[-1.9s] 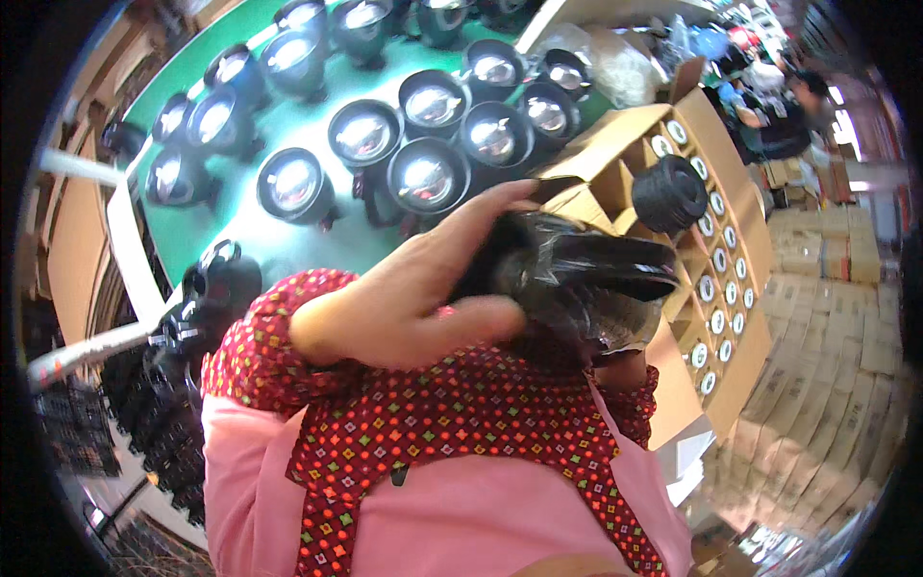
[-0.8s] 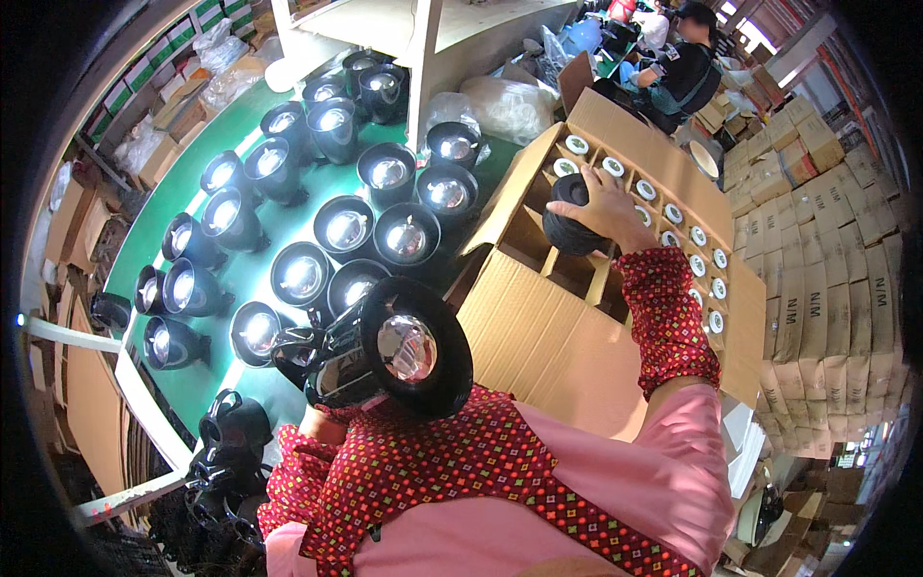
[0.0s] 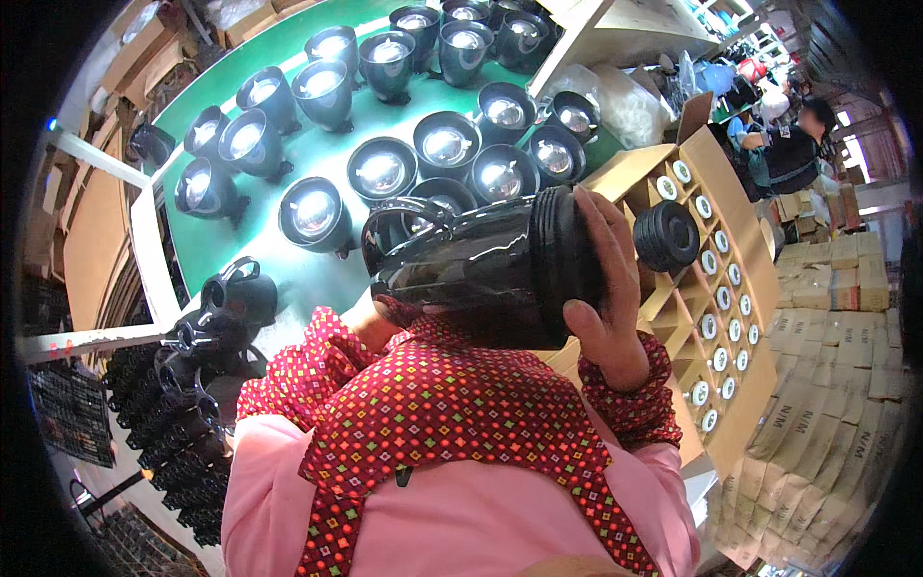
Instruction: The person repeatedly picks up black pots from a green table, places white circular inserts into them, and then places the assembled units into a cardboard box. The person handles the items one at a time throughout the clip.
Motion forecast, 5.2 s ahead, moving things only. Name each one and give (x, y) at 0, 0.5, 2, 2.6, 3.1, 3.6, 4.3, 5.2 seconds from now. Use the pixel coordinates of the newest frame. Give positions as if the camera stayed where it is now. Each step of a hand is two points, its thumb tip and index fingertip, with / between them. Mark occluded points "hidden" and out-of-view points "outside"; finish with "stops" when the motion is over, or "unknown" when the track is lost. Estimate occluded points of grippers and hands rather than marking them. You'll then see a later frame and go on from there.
black plastic pot with handle: (469, 271) (467, 276) (482, 254) (476, 270) (470, 276) (489, 271) (456, 257) (414, 299)
round black base cap: (573, 267) (560, 273) (626, 254) (612, 263) (643, 319) (604, 273) (598, 259) (472, 299)
left hand: (422, 276)/(441, 256) (420, 277)/(441, 258) (419, 222)/(428, 197) (398, 241)/(411, 207) (368, 236)/(397, 234) (431, 246)/(445, 205) (388, 237)/(393, 181) (346, 242)/(371, 226)
right hand: (559, 315)/(582, 192) (543, 351)/(569, 214) (617, 265)/(595, 188) (560, 239)/(551, 185) (553, 391)/(574, 243) (587, 234)/(558, 198) (575, 235)/(556, 178) (510, 387)/(482, 295)

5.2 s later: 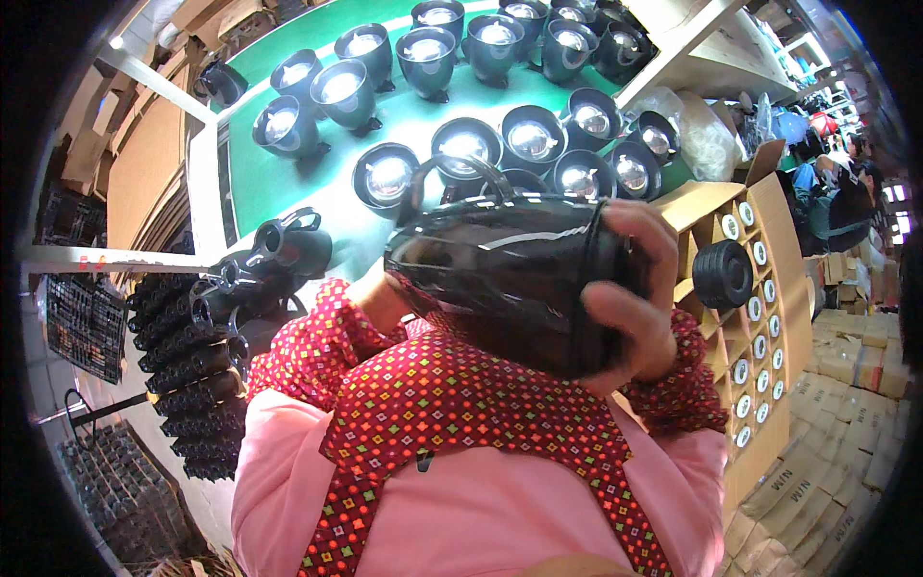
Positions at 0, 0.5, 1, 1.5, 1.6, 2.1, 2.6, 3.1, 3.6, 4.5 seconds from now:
black plastic pot with handle: (493, 281) (525, 241) (493, 255) (483, 310) (499, 305) (509, 328) (483, 255) (403, 278) (215, 111) (266, 84)
round black base cap: (613, 291) (644, 251) (609, 281) (547, 379) (552, 382) (584, 349) (588, 239) (441, 270) (193, 82) (259, 76)
left hand: (428, 212)/(455, 202) (446, 219)/(461, 196) (400, 215)/(440, 214) (462, 231)/(509, 261) (470, 236)/(508, 264) (444, 248)/(480, 259) (404, 276)/(401, 215) (355, 308)/(353, 278) (212, 151)/(217, 157) (281, 130)/(274, 140)
right hand: (574, 384)/(575, 291) (664, 263)/(638, 191) (542, 357)/(572, 242) (529, 441)/(481, 418) (535, 439)/(498, 418) (553, 415)/(538, 390) (536, 339)/(569, 177) (468, 329)/(375, 273) (469, 238)/(466, 162) (570, 319)/(583, 296)

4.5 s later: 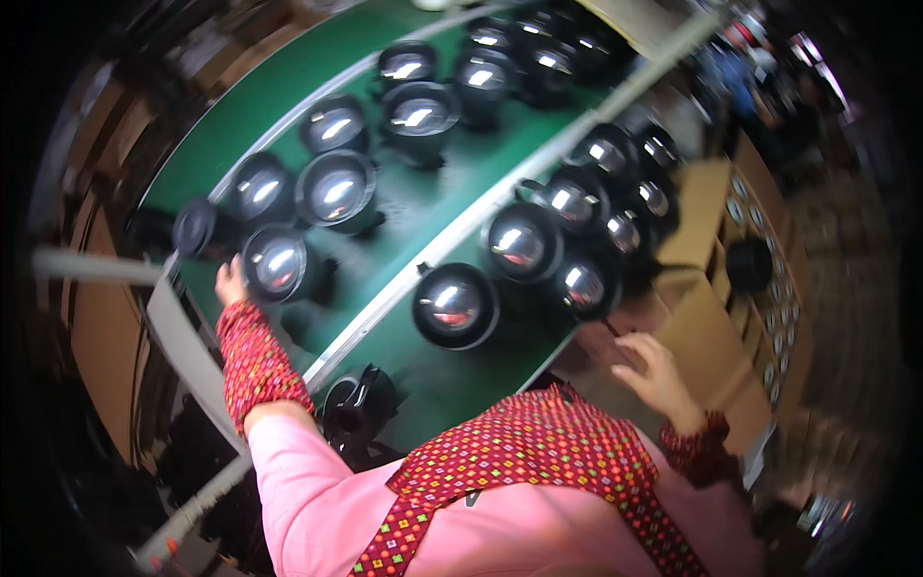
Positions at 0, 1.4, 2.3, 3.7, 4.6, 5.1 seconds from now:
black plastic pot with handle: (361, 404) (361, 404) (361, 404) (315, 406) (664, 416) (671, 414)
silver glass flask liner: hidden hidden (767, 341) (592, 331) (667, 366) (672, 363)
left hand: (243, 255)/(239, 266) (347, 442)/(315, 443) (663, 399)/(702, 325) (318, 438)/(276, 424) (654, 446)/(665, 377) (659, 446)/(672, 379)
right hand: (623, 370)/(627, 344) (745, 298)/(749, 295) (789, 358)/(800, 335) (643, 323)/(590, 320) (666, 360)/(636, 348) (663, 362)/(634, 349)

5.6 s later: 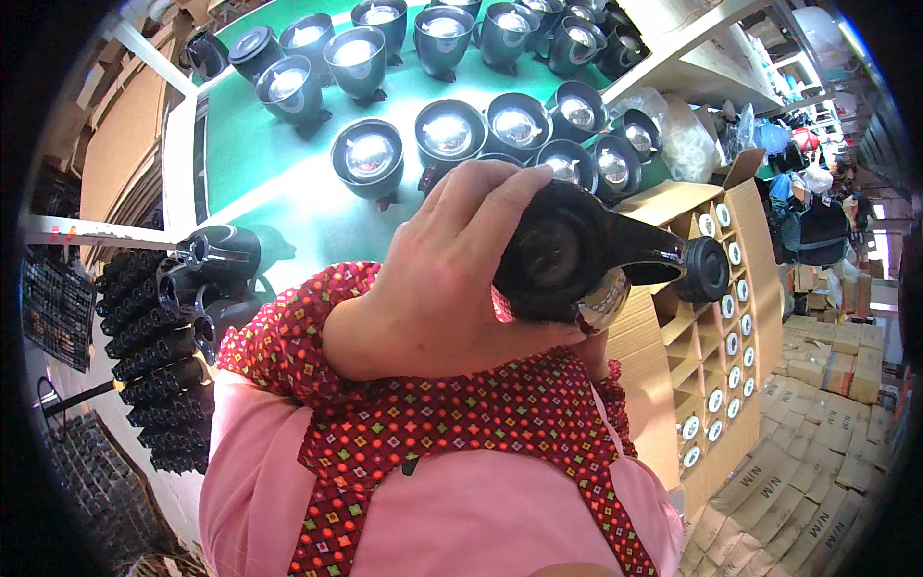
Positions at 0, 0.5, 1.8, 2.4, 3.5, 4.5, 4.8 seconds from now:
black plastic pot with handle: (562, 252) (568, 282) (522, 256) (531, 252) (560, 240) (538, 234) (533, 247)
silver glass flask liner: (600, 300) (600, 315) (518, 261) hidden hidden hidden hidden
round black base cap: (707, 270) (707, 270) (700, 262) (621, 265) (651, 263) (637, 257) (618, 272)
left hand: (546, 325)/(558, 169) (545, 341)/(572, 189) (445, 259)/(463, 238) (459, 250)/(477, 230) (424, 196)/(440, 174) (407, 201)/(425, 183) (422, 199)/(441, 182)
right hand: (589, 312)/(565, 287) (585, 311)/(565, 286) (687, 249)/(720, 233) (587, 327)/(621, 205) (644, 307)/(635, 195) (612, 312)/(625, 181) (562, 366)/(603, 222)

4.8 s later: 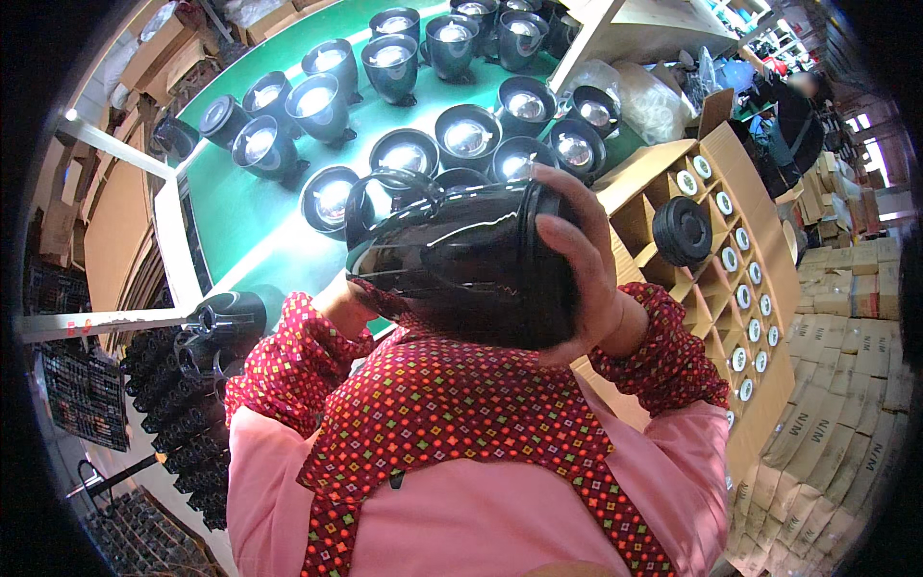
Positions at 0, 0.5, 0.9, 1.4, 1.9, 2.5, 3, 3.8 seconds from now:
black plastic pot with handle: (450, 263) (463, 238) (440, 237) (462, 220) (440, 235) (425, 258) (425, 287) (399, 283)
round black base cap: (554, 263) (574, 223) (557, 232) (570, 210) (545, 226) (535, 229) (517, 282) (465, 244)
left hand: (384, 233)/(398, 213) (379, 216)/(389, 187) (363, 215)/(381, 199) (371, 203)/(385, 182) (373, 232)/(382, 208) (354, 240)/(355, 203) (373, 257)/(388, 231) (356, 294)/(366, 266)
right hand: (529, 366)/(527, 217) (556, 220)/(549, 161) (565, 315)/(548, 163) (567, 176)/(546, 139) (558, 269)/(526, 161) (520, 224)/(500, 178) (532, 377)/(481, 262) (478, 203)/(437, 198)

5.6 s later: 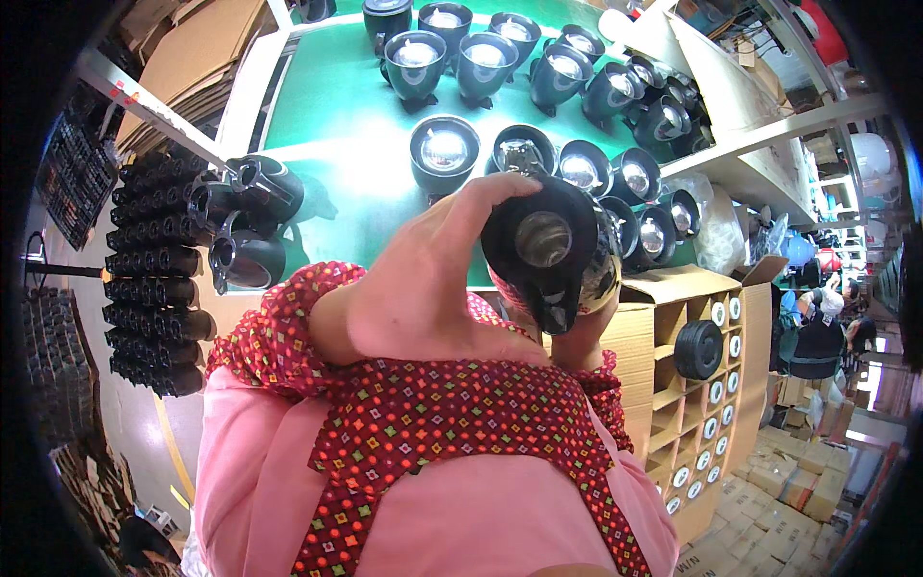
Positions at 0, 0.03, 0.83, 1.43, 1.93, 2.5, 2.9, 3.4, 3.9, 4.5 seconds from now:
black plastic pot with handle: (545, 252) (545, 252) (509, 279) (499, 290) (464, 266) (324, 206) (310, 51) (338, 31) stops
round black base cap: hidden hidden (590, 330) (594, 331) (545, 293) (254, 146) (291, 9) (331, 8) (352, 11) (352, 11)
left hand: (530, 345)/(538, 181) (528, 343)/(535, 191) (441, 220)/(470, 219) (409, 204)/(445, 211) (388, 231)/(382, 185) (323, 241)/(324, 217) (311, 90)/(301, 98) (354, 53)/(344, 65) (341, 89)/(348, 71) (356, 44)/(347, 47)
right hand: (585, 277)/(593, 240) (587, 277)/(595, 240) (522, 402)/(513, 356) (522, 398)/(542, 361) (487, 337)/(547, 221) (400, 294)/(362, 184) (453, 242)/(469, 170) (519, 310)/(542, 280) (522, 297)/(542, 273) (661, 481)/(665, 484)

